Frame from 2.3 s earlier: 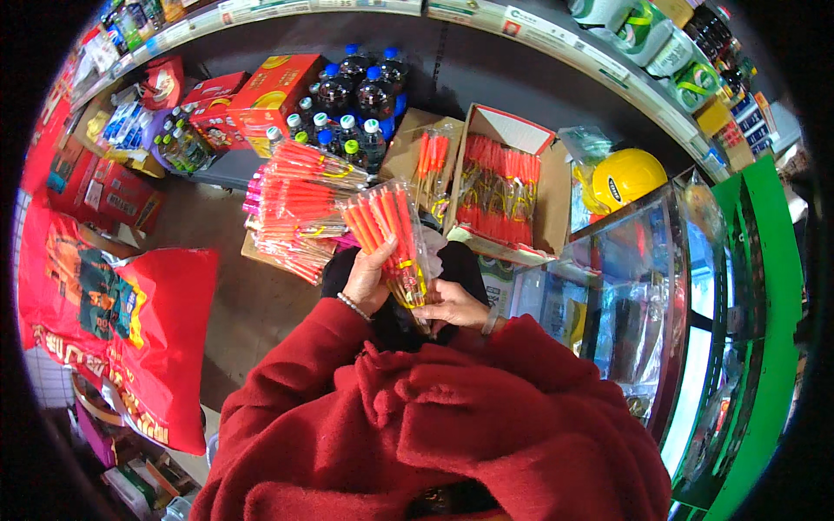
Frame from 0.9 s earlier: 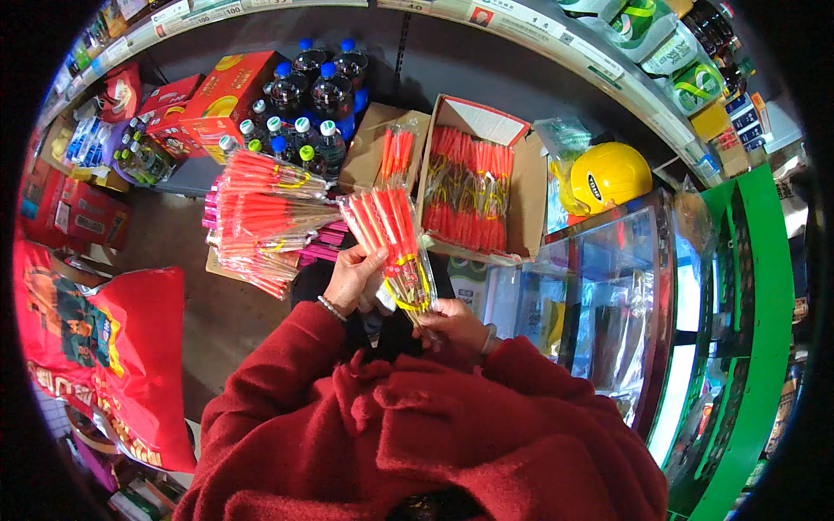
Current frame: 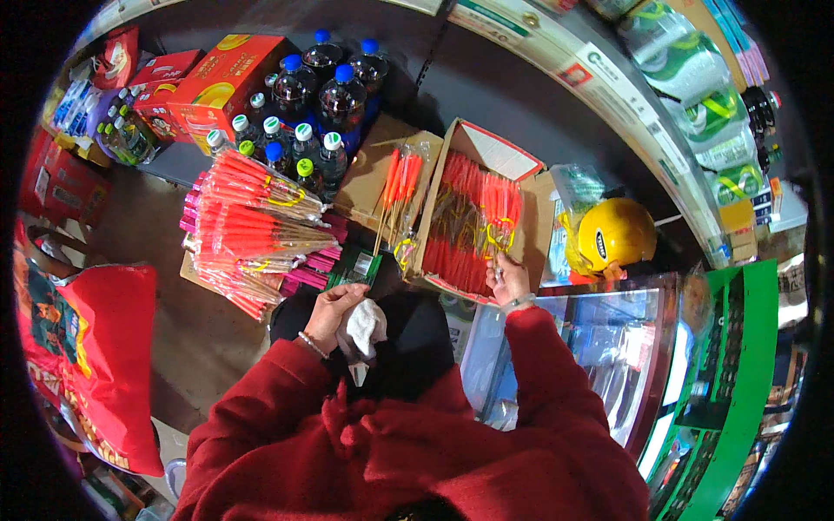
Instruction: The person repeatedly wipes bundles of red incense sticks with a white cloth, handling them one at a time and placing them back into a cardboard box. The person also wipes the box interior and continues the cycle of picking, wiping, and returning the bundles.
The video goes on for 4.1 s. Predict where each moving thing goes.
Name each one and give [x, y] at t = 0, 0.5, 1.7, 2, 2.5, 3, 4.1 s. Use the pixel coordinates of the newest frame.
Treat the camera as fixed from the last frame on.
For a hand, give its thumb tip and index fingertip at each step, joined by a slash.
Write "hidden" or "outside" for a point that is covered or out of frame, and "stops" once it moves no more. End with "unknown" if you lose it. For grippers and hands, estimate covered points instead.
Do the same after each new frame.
bundle of red incense sticks: [499, 218] [484, 196] [494, 208] stops
white cloth: [365, 327] [367, 327] [366, 310] [366, 295] [382, 279] [387, 301] [395, 312]
left hand: [359, 290]/[365, 288] [364, 295]/[371, 289] [360, 287]/[364, 274] [347, 269]/[358, 264] [325, 250]/[337, 244] [318, 193]/[323, 207] [290, 200]/[293, 208]
right hand: [499, 251]/[493, 253] [478, 208]/[472, 209] [465, 225]/[465, 210] [391, 270]/[391, 233] [379, 262]/[380, 236] [376, 283]/[376, 263] [385, 297]/[385, 275]

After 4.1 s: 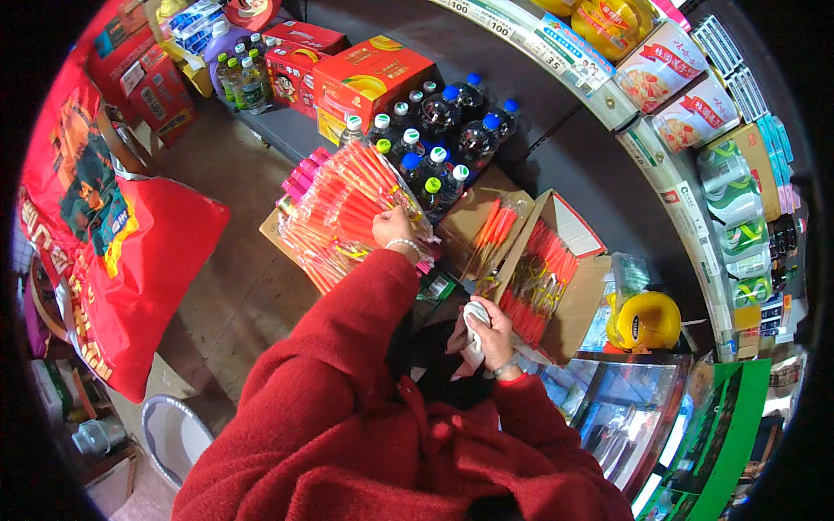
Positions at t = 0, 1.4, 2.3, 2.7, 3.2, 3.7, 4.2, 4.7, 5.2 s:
white cloth: [469, 332] [440, 325] [529, 289] [473, 314] [490, 297] [496, 315] [486, 313] [483, 329] [476, 358]
bundle of red incense sticks: [380, 191] [441, 245] [487, 322] [504, 314] [485, 333] [481, 321] [488, 317] [480, 291] [524, 329]
left hand: [398, 206]/[396, 215] [440, 276]/[463, 265] [469, 361]/[484, 331] [477, 361]/[486, 336] [477, 362]/[486, 340] [470, 354]/[482, 324] [470, 350]/[479, 323] [458, 325]/[463, 293] [463, 325]/[462, 288]
right hand: [467, 316]/[470, 299] [450, 330]/[441, 308] [535, 300]/[544, 274] [479, 331]/[479, 307] [501, 308]/[502, 286] [503, 333]/[499, 312] [493, 332]/[493, 306] [487, 310]/[498, 280] [499, 323]/[499, 292]

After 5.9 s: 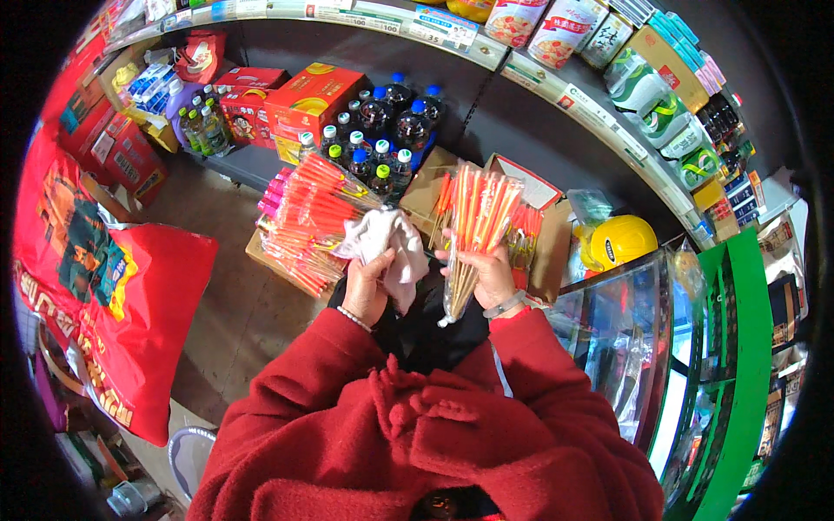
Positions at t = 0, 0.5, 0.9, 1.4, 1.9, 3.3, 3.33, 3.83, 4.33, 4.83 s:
white cloth: [388, 247] [443, 245] [437, 228] [439, 244] [424, 239] [389, 225] [390, 226] [401, 253] [377, 242] [360, 239]
bundle of red incense sticks: [473, 234] [444, 242] [451, 252] [444, 247] [461, 240] [444, 252] [445, 252] [450, 249] [417, 244] [415, 260]
left hand: [393, 252]/[394, 230] [461, 268]/[453, 220] [429, 245]/[432, 212] [444, 273]/[458, 239] [436, 260]/[427, 227] [388, 228]/[395, 218] [391, 229]/[397, 220] [401, 252]/[405, 241] [412, 248]/[413, 227] [390, 246]/[401, 227]
right hand: [459, 253]/[455, 225] [445, 256]/[443, 228] [434, 288]/[425, 265] [432, 267]/[436, 237] [458, 240]/[444, 234] [437, 254]/[424, 250] [437, 255]/[425, 251] [442, 250]/[436, 248] [428, 284]/[436, 228] [440, 291]/[426, 284]

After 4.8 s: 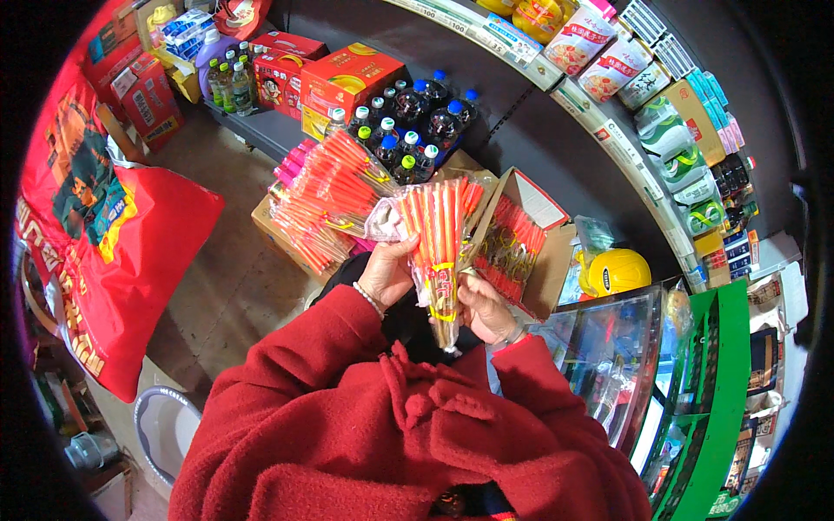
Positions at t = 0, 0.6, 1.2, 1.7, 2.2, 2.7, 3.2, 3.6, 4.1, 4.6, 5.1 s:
white cloth: [386, 221] [390, 219] [457, 247] [456, 274] [416, 251] [403, 250] [400, 250] [394, 247] [416, 246] [424, 267] [414, 273]
bundle of red incense sticks: [437, 251] [461, 246] [453, 238] [463, 232] [464, 232] [455, 236] [451, 247] [445, 246] [463, 241] [514, 248] [542, 253]
left hand: [416, 233]/[426, 217] [400, 225]/[400, 211] [456, 265]/[471, 241] [454, 299]/[467, 271] [441, 260]/[443, 239] [438, 260]/[430, 237] [439, 266]/[436, 257] [435, 265]/[432, 252] [454, 266]/[452, 255] [436, 267]/[433, 256] [424, 271]/[423, 264]
right hand: [457, 285]/[441, 277] [449, 289]/[452, 273] [450, 297]/[451, 272] [459, 289]/[462, 263] [456, 280]/[459, 257] [445, 287]/[460, 248] [438, 296]/[455, 255] [443, 312]/[434, 310] [455, 312]/[450, 318] [502, 297]/[496, 299] [537, 274]/[532, 275]

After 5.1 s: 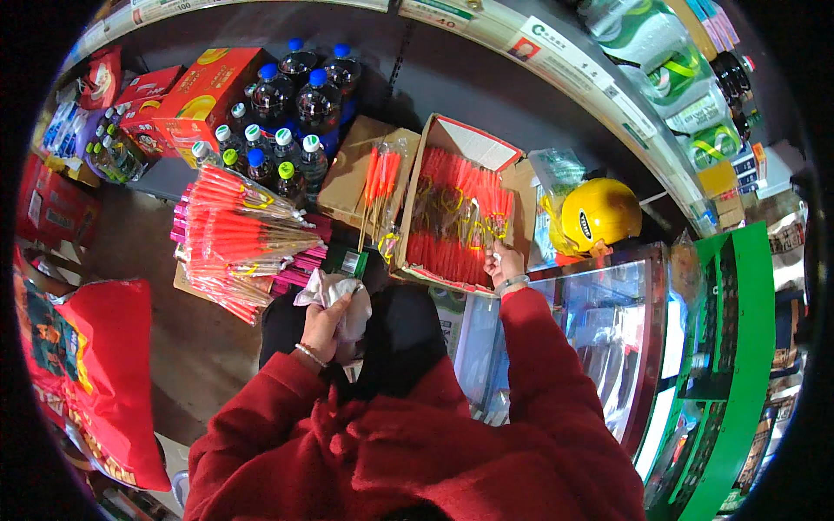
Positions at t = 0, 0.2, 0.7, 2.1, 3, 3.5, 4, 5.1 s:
white cloth: [338, 301] [338, 300] [342, 301] [344, 301] [330, 285] [376, 282] [383, 284] [388, 281]
bundle of red incense sticks: [494, 215] [488, 208] [483, 199] [486, 210] [476, 205] stops
bundle of red incense sticks: [252, 237] [252, 237] [252, 237] [252, 237] [252, 237] [252, 237] [258, 238] [244, 270]
left hand: [347, 296]/[345, 285] [347, 295]/[346, 282] [350, 298]/[351, 287] [350, 298]/[350, 284] [335, 283]/[337, 265] [338, 280]/[348, 278] [296, 231]/[302, 246] [281, 274]/[271, 257]
right hand: [495, 238]/[490, 241] [493, 226]/[490, 231] [495, 210]/[491, 215] [488, 252]/[486, 238] [373, 285]/[367, 241] [378, 278]/[375, 261] [389, 281]/[379, 270] [386, 288]/[381, 259]

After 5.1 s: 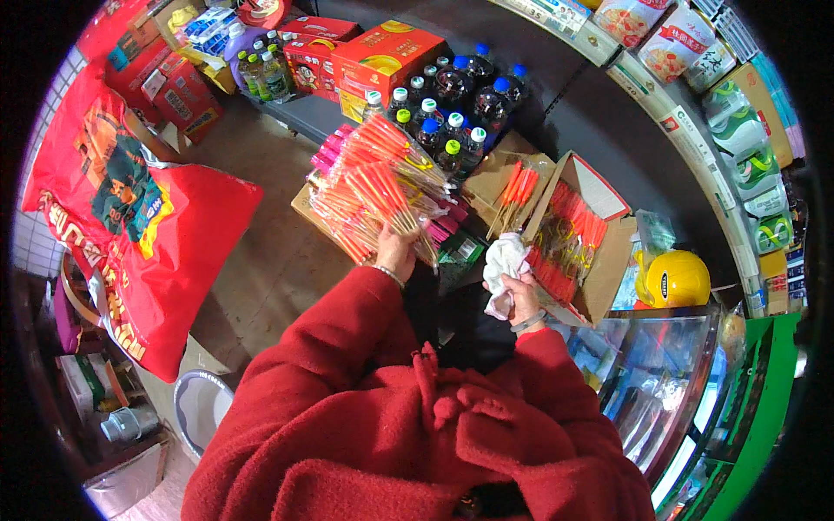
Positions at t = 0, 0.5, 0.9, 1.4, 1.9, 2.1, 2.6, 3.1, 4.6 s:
white cloth: [506, 270] [471, 217] [487, 238] [461, 254] [484, 234] [496, 246] [462, 283] [508, 270] [448, 246]
bundle of red incense sticks: [390, 208] [468, 259] [474, 255] [475, 248] [470, 248] [457, 235] [452, 237] [444, 221] [511, 268]
left hand: [419, 226]/[415, 209] [474, 298]/[485, 264] [474, 301]/[486, 276] [472, 302]/[485, 279] [474, 295]/[485, 264] [467, 283]/[473, 254] [442, 246]/[476, 240] [455, 254]/[459, 231] [434, 221]/[443, 214]
right hand: [503, 274]/[506, 250] [493, 245]/[488, 215] [514, 247]/[501, 218] [485, 259]/[474, 240] [510, 253]/[505, 226] [519, 258]/[514, 232] [469, 290]/[456, 274] [520, 269]/[517, 252] [496, 280]/[493, 254]

